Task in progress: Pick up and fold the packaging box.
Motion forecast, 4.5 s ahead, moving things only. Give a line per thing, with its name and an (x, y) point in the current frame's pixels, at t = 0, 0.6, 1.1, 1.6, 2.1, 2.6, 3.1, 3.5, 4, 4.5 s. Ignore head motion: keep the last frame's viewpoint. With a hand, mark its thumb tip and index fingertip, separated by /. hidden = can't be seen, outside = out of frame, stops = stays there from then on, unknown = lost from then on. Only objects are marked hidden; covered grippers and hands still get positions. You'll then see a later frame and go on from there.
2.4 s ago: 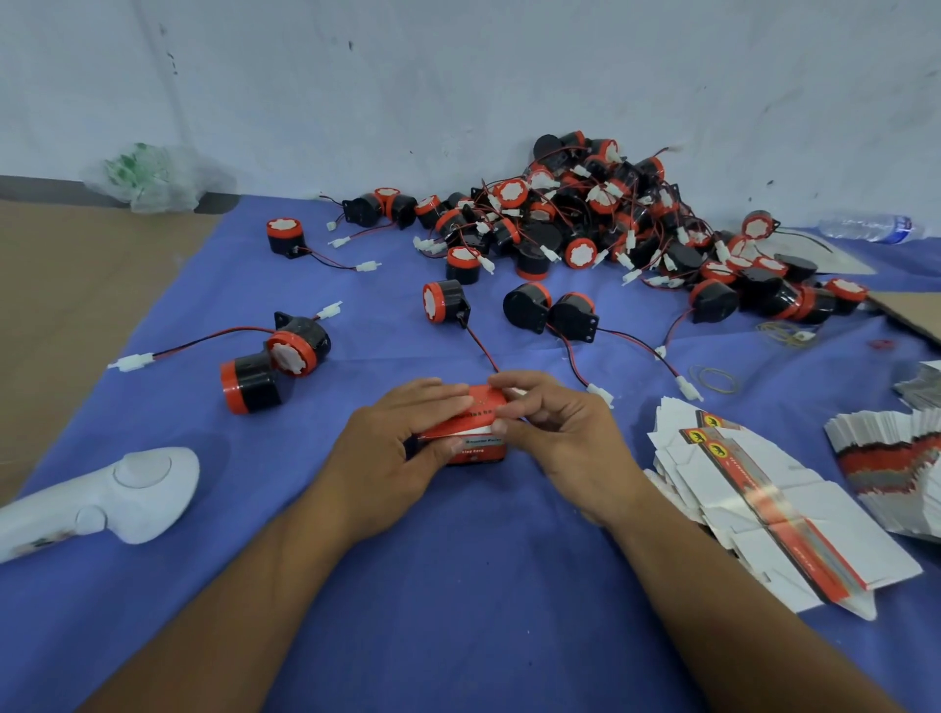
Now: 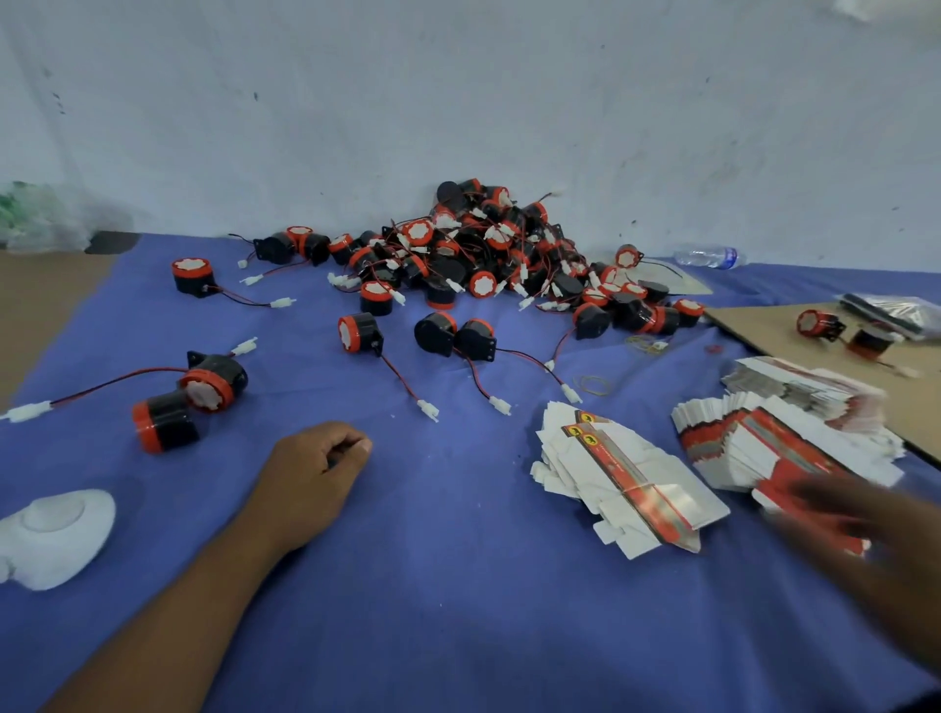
red and white packaging box: (638, 482) (640, 450) (442, 443) (414, 391) (378, 427) (368, 392) (398, 401) (377, 453) (375, 447) (418, 429)

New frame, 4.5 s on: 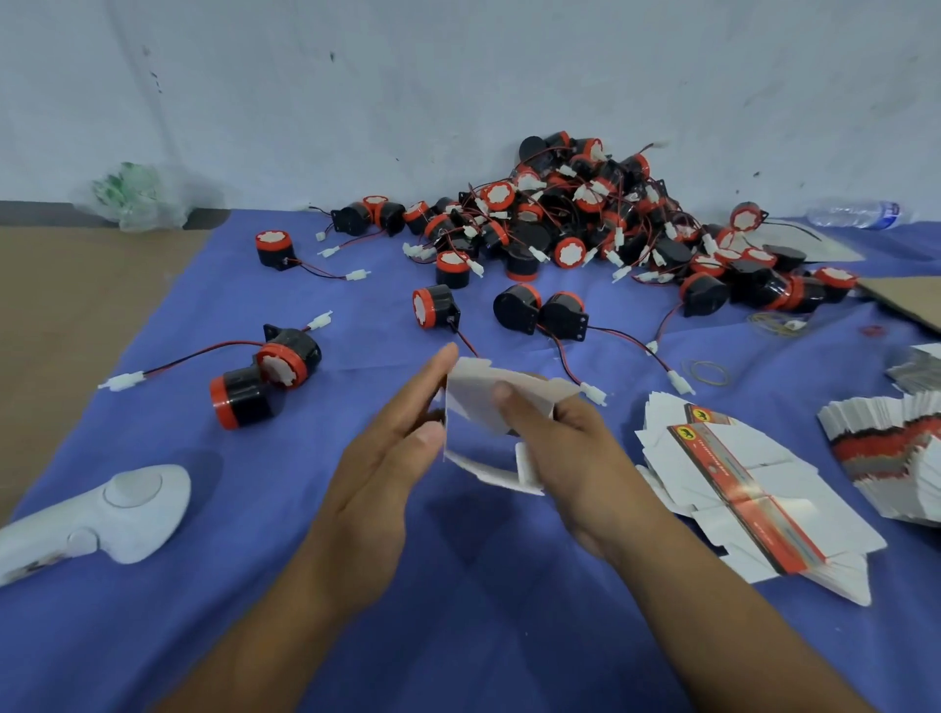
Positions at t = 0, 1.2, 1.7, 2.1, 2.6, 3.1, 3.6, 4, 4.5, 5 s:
red and white packaging box: (500, 419) (497, 445) (446, 426) (485, 443) (493, 429) (482, 452) (476, 447) (469, 444) (470, 446) (464, 399)
left hand: (443, 432)/(454, 357) (459, 417)/(479, 375) (421, 400)/(427, 403) (505, 502)/(481, 406) (535, 508)/(480, 391) (501, 505)/(488, 384) (501, 488)/(461, 376) (500, 491)/(460, 371) (504, 490)/(461, 367) (455, 423)/(447, 392)
right hand: (487, 389)/(469, 388) (498, 408)/(479, 394) (470, 389)/(444, 386) (503, 426)/(491, 373) (474, 410)/(482, 363) (449, 457)/(477, 350) (469, 445)/(475, 345) (449, 448)/(470, 343) (455, 449)/(473, 345) (475, 487)/(430, 464)

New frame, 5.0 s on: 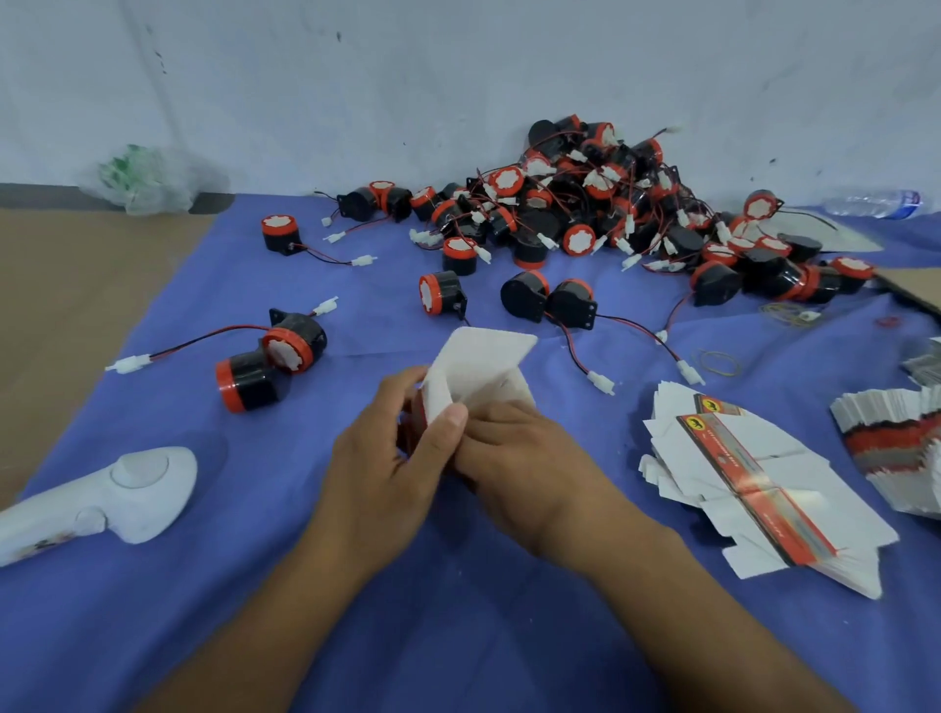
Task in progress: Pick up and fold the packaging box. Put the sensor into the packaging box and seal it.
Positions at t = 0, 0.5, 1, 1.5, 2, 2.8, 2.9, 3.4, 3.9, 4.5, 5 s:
red and white packaging box: (470, 385) (483, 411) (470, 410) (423, 392) (426, 391) (439, 402) (440, 405) (454, 419) stops
black and red wired sensor: (441, 293) (441, 293) (441, 293) (473, 331) (509, 362) (539, 294) (488, 313) (438, 408) (442, 416) (445, 423) (452, 427)
left hand: (462, 408)/(453, 377) (409, 410)/(431, 385) (483, 434)/(450, 410) (436, 405)/(386, 403) (439, 411)/(390, 396) (464, 423)/(418, 395) (476, 426)/(440, 400) (470, 454)/(436, 398) (460, 440)/(460, 395) (467, 443)/(469, 400) (477, 454)/(474, 403)
right hand: (480, 474)/(436, 450) (537, 393)/(547, 366) (524, 374)/(546, 416) (553, 390)/(561, 402) (515, 393)/(518, 325) (556, 307)/(569, 289) (514, 331)/(527, 310) (484, 397)/(466, 401) (509, 342)/(508, 376) (487, 402)/(463, 399) (518, 404)/(507, 424)

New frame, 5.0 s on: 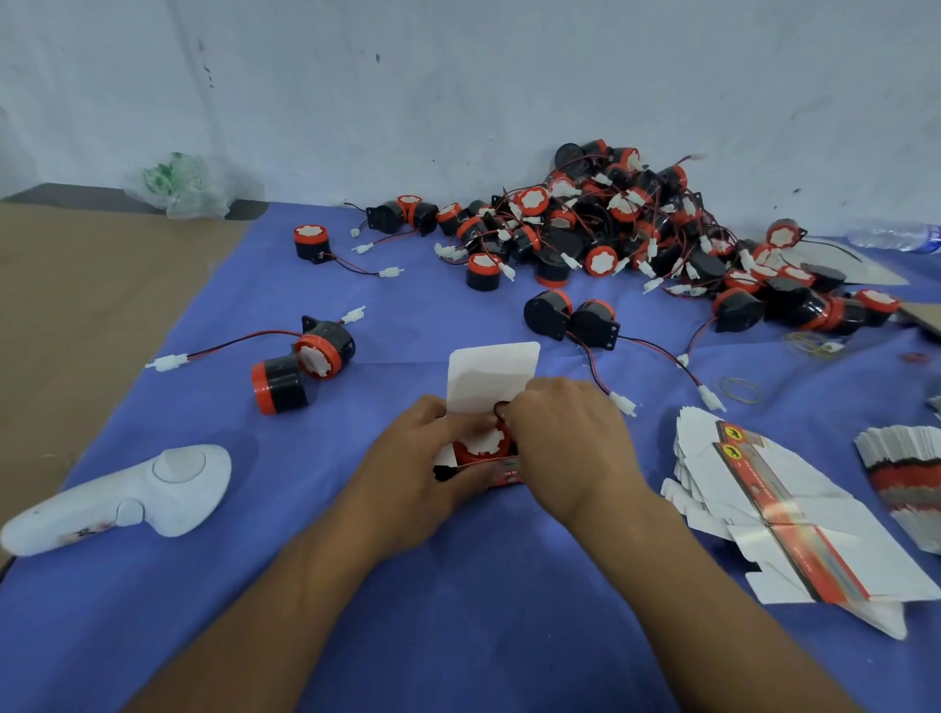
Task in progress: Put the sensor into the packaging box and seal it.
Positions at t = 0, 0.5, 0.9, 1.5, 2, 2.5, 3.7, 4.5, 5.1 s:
red and white packaging box: (485, 434) (497, 431) (504, 437) (504, 443) (506, 440) (497, 431) (481, 418) (479, 428) (482, 435)
black and red wired sensor: (481, 441) (489, 444) (487, 445) (488, 449) (491, 446) (486, 432) (477, 415) (468, 424) hidden
left hand: (502, 469)/(499, 419) (504, 470)/(501, 420) (503, 471)/(501, 420) (503, 473)/(503, 420) (504, 470)/(511, 412) (514, 466)/(441, 393) (451, 414)/(466, 401) (451, 409)/(457, 382) (448, 430)/(477, 401)
right hand: (542, 422)/(531, 441) (521, 408)/(535, 396) (519, 396)/(502, 414) (519, 423)/(513, 413) (522, 410)/(514, 398) (505, 400)/(550, 378) (496, 389)/(506, 393) (507, 401)/(492, 375) (498, 434)/(488, 414)

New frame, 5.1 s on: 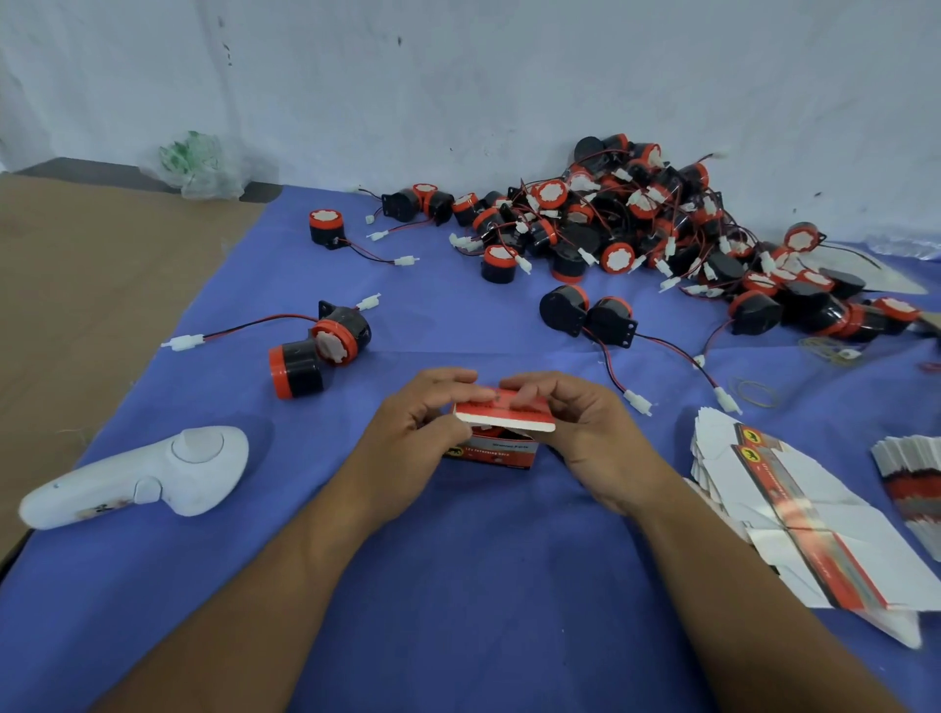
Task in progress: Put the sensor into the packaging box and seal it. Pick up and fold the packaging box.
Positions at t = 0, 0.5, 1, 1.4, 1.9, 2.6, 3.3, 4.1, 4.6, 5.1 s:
red and white packaging box: (500, 428) (501, 425) (498, 431) (502, 430) (497, 423) (492, 413) (501, 410) (516, 400) hidden hidden
left hand: (467, 421)/(497, 393) (482, 422)/(486, 377) (473, 413)/(492, 383) (468, 398)/(491, 387) (483, 414)/(490, 381) (476, 420)/(488, 392) (468, 425)/(494, 391) (470, 400)/(467, 351) unknown
right hand: (515, 427)/(507, 407) (514, 420)/(499, 385) (511, 422)/(493, 390) (520, 402)/(485, 389) (508, 411)/(485, 388) (510, 411)/(512, 416) (524, 415)/(520, 416) (511, 423)/(515, 370) unknown

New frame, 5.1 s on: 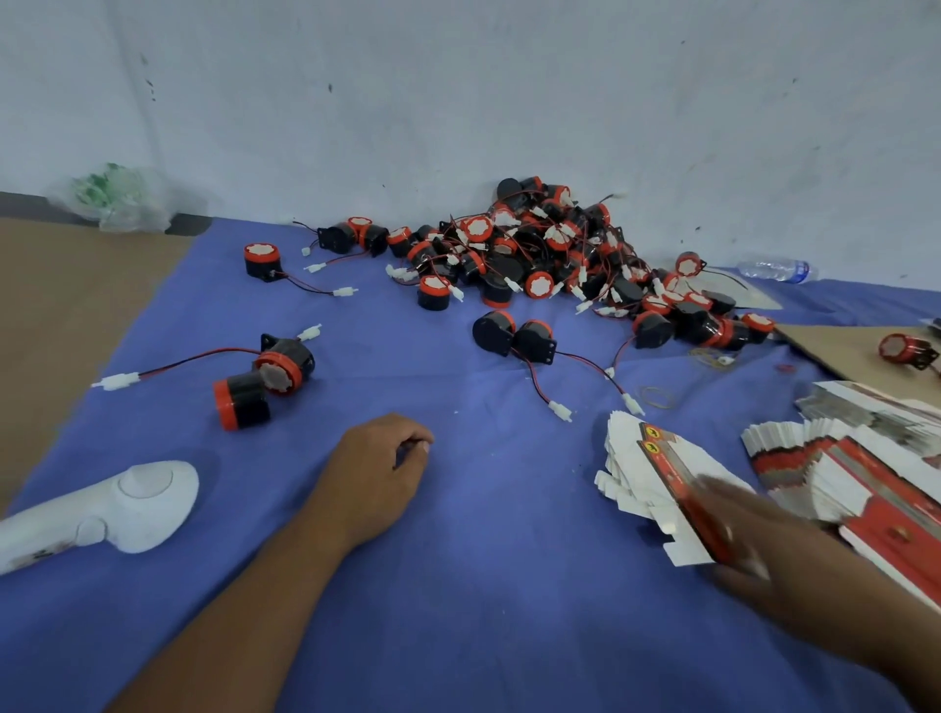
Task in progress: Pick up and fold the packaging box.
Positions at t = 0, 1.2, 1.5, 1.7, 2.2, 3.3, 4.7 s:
red and white packaging box: hidden (434, 391) (432, 395) (425, 396) (436, 422) (433, 411) (472, 399)

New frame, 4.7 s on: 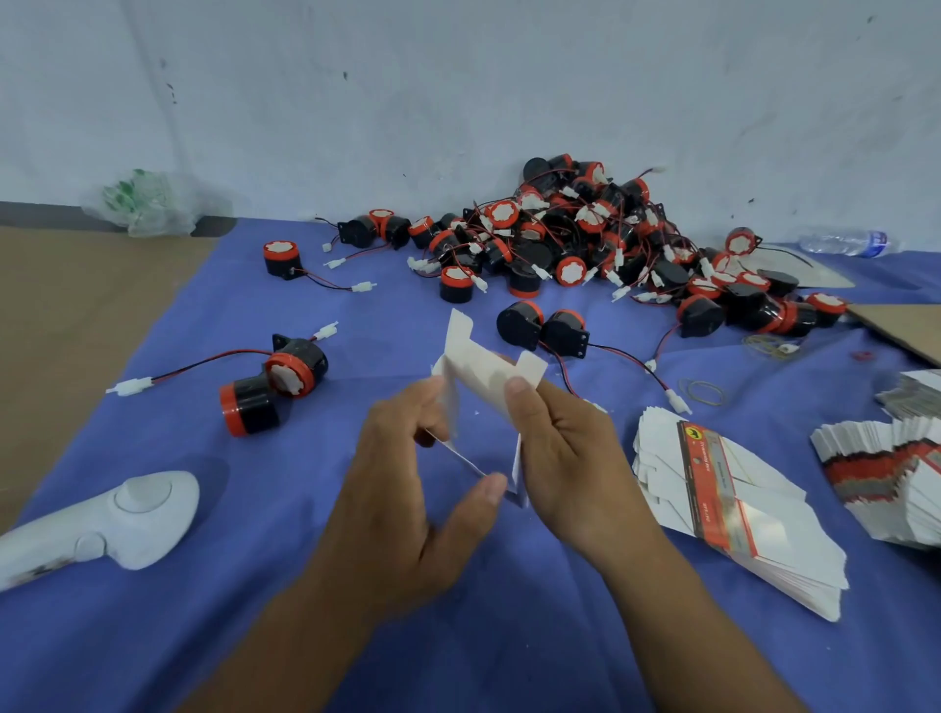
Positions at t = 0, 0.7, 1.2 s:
red and white packaging box: (485, 404) (489, 429) (481, 437)
left hand: (496, 472)/(454, 389) (450, 418)/(418, 359) (417, 396)/(495, 390)
right hand: (512, 374)/(495, 442) (568, 357)/(516, 416) (553, 367)/(496, 414)

